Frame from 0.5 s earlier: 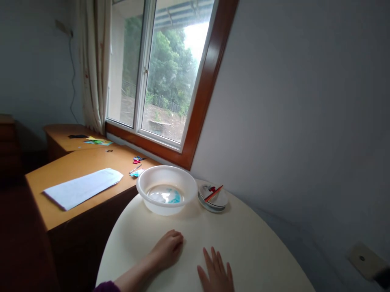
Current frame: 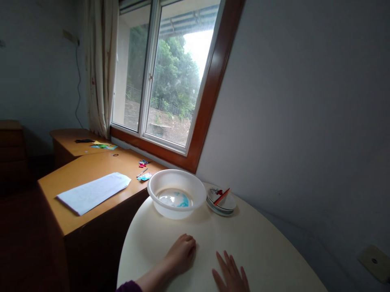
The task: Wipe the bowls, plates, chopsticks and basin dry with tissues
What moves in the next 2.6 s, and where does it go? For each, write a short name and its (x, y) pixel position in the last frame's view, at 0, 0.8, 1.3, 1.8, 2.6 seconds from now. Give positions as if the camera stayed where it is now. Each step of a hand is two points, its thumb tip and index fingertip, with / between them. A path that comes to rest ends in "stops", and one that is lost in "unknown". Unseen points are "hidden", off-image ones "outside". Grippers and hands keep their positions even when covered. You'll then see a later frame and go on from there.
left hand: (194, 247)/(197, 255) (190, 249)/(196, 253) (189, 249)/(195, 250) (189, 240)/(191, 241) (167, 197)/(161, 198)

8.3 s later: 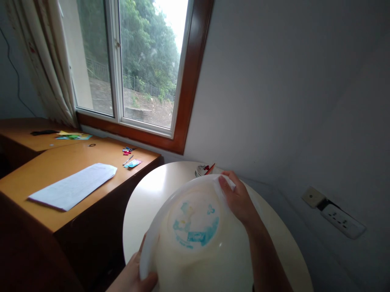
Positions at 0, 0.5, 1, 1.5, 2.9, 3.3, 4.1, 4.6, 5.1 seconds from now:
translucent white plastic basin with blue print: (196, 239) (195, 239) (194, 240) (194, 239) (199, 236) (199, 232) (201, 232) (211, 235) (201, 236)
white tissue: (225, 182) (226, 188) (228, 193) (228, 193) (229, 192) (231, 191) (240, 200) (226, 190) (213, 181)
right hand: (220, 176)/(217, 177) (220, 180)/(221, 182) (221, 185)/(223, 186) (220, 185)/(222, 187) (223, 185)/(224, 186) (222, 184)/(224, 184) (246, 180)/(236, 175) (154, 209)/(148, 198) (214, 183)/(210, 173)

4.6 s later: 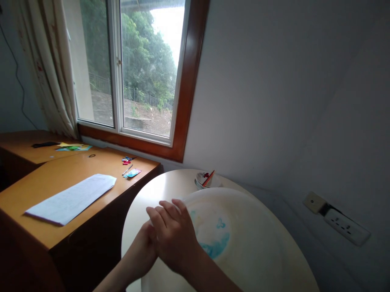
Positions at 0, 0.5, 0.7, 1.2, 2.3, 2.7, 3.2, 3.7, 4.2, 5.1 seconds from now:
translucent white plastic basin with blue print: (210, 245) (201, 246) (198, 245) (192, 238) (181, 223) (185, 226) (179, 229) (181, 232) (178, 234) (181, 244)
white tissue: (223, 198) (211, 189) (232, 192) (245, 229) (153, 268) (198, 270) (205, 201) (172, 207) (158, 265) (191, 211)
left hand: (169, 228)/(173, 227) (166, 232)/(173, 213) (164, 234)/(168, 214) (151, 243)/(153, 214) (152, 235)/(143, 224) (153, 239)/(148, 225) (153, 238)/(146, 218) (149, 241)/(145, 219) (143, 247)/(140, 226) (143, 232)/(144, 223)
right hand: (153, 219)/(147, 208) (211, 191)/(207, 181) (230, 193)/(228, 182) (244, 243)/(249, 224) (152, 283)/(148, 254) (205, 256)/(196, 243) (210, 196)/(207, 193) (170, 208)/(174, 198) (165, 271)/(159, 267) (193, 203)/(191, 200)

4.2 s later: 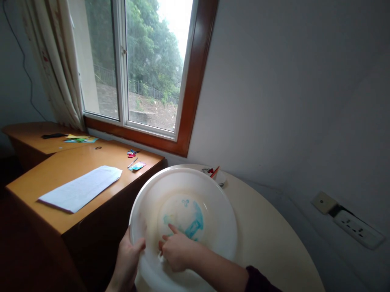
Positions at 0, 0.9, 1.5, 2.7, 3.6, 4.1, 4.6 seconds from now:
translucent white plastic basin with blue print: (183, 228) (186, 238) (191, 243) (176, 229) (187, 236) (192, 236) (180, 232)
white tissue: (162, 255) (195, 206) (147, 229) (207, 238) (196, 198) (168, 266) (182, 276)
left hand: (149, 239)/(145, 218) (149, 224)/(149, 216) (150, 230)/(153, 221) (144, 233)/(150, 199) (146, 244)/(150, 204) (150, 240)/(152, 208) (145, 222)/(141, 204)
right hand: (169, 262)/(164, 258) (198, 199)/(196, 195) (150, 237)/(147, 232) (212, 243)/(203, 243) (190, 211)/(192, 195) outside/(157, 270) (184, 276)/(189, 287)

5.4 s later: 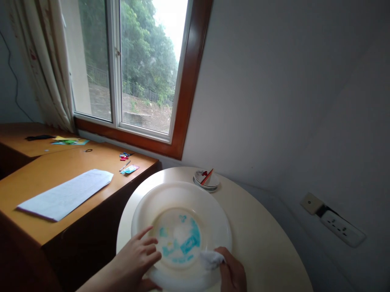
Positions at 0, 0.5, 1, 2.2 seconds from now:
translucent white plastic basin with blue print: (181, 237) (181, 220) (188, 222) (177, 232)
white tissue: (211, 259) (271, 254) (181, 220) (225, 194)
left hand: (161, 280)/(155, 268) (155, 217)/(145, 228) (157, 223)/(146, 241) (130, 228)/(122, 254)
right hand: (220, 256)/(214, 261) (280, 248)/(273, 240) (178, 248)/(173, 216) (227, 196)/(217, 188)

